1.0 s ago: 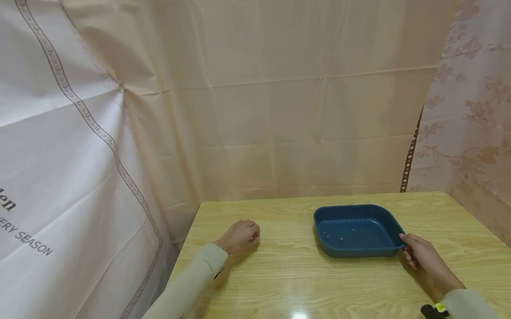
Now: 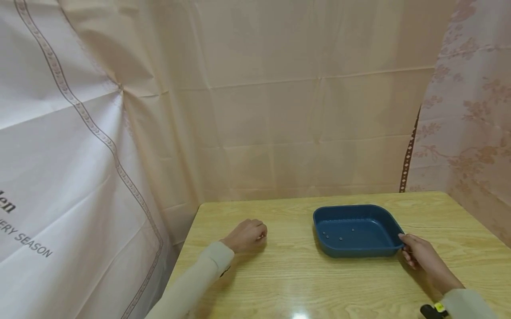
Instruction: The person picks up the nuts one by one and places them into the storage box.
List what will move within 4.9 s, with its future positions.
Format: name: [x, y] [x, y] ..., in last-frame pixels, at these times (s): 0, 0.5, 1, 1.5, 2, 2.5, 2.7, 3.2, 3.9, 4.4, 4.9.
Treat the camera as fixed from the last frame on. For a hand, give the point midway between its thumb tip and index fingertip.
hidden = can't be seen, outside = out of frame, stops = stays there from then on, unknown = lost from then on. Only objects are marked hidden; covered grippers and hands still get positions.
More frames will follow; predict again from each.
small metal nut: [262, 236] [268, 236] [274, 236] [279, 235] [285, 234] [292, 234] [295, 233] [301, 232] [314, 232] [322, 232] [327, 235]
left hand: [266, 237] [271, 236] [277, 236] [282, 236] [289, 235] [296, 234] [299, 234] [304, 234] [316, 233] [324, 235] [331, 238]

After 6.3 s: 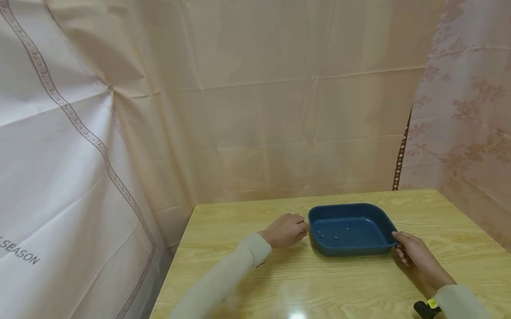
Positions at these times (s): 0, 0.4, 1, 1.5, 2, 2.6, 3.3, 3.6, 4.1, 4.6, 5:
left hand: [307, 233] [293, 236] [272, 236] [258, 238] [252, 239] stops

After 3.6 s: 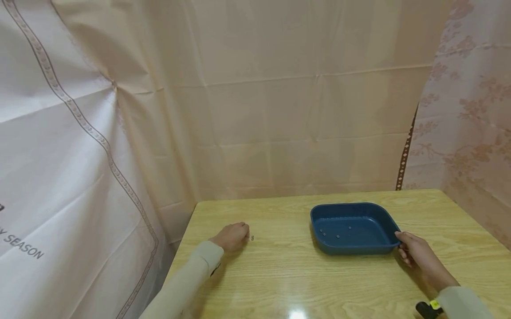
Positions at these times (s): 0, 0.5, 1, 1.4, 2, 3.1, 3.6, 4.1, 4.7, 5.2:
small metal nut: [252, 237] [252, 237] [252, 237] [252, 237] [251, 236] [260, 232] [267, 232] [277, 231] [282, 230] [288, 230]
left hand: [249, 239] [248, 239] [248, 239] [250, 236] [253, 235] [263, 233] [270, 232] [280, 231] [286, 230] [291, 231]

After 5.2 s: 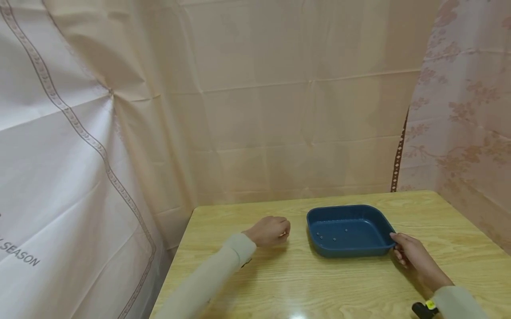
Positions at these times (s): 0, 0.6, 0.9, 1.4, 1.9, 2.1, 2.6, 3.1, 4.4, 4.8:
small metal nut: [285, 233] [295, 233] [301, 231] [305, 230] [313, 231] [315, 231] hidden hidden hidden hidden
left hand: [288, 234] [298, 234] [303, 233] [307, 232] [315, 231] [317, 232] [318, 234] [316, 232] [272, 237] [262, 242]

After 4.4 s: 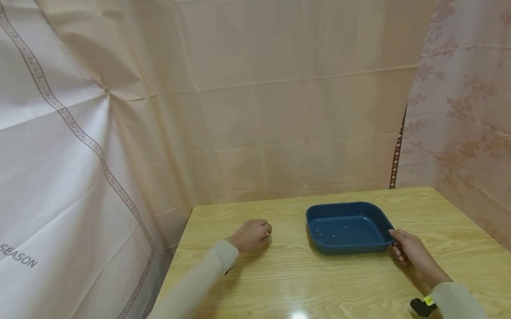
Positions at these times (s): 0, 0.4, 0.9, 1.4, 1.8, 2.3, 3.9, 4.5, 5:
left hand: [271, 235] [262, 241] [254, 245] [251, 244] [251, 244] [251, 243] [249, 245] [251, 243] [255, 241]

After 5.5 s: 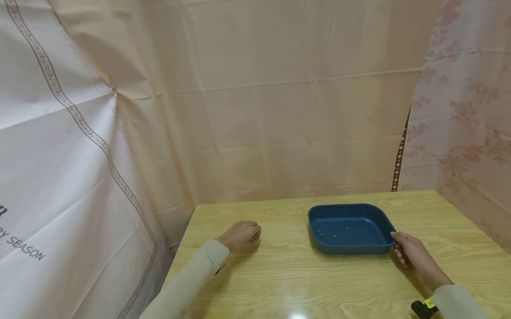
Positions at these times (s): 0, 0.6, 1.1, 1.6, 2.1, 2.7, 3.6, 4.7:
small metal nut: [256, 236] [262, 235] [267, 234] [273, 232] [279, 232] [285, 230] [298, 229] [307, 227]
left hand: [259, 238] [264, 237] [269, 236] [275, 234] [281, 234] [288, 232] [299, 231] [310, 228]

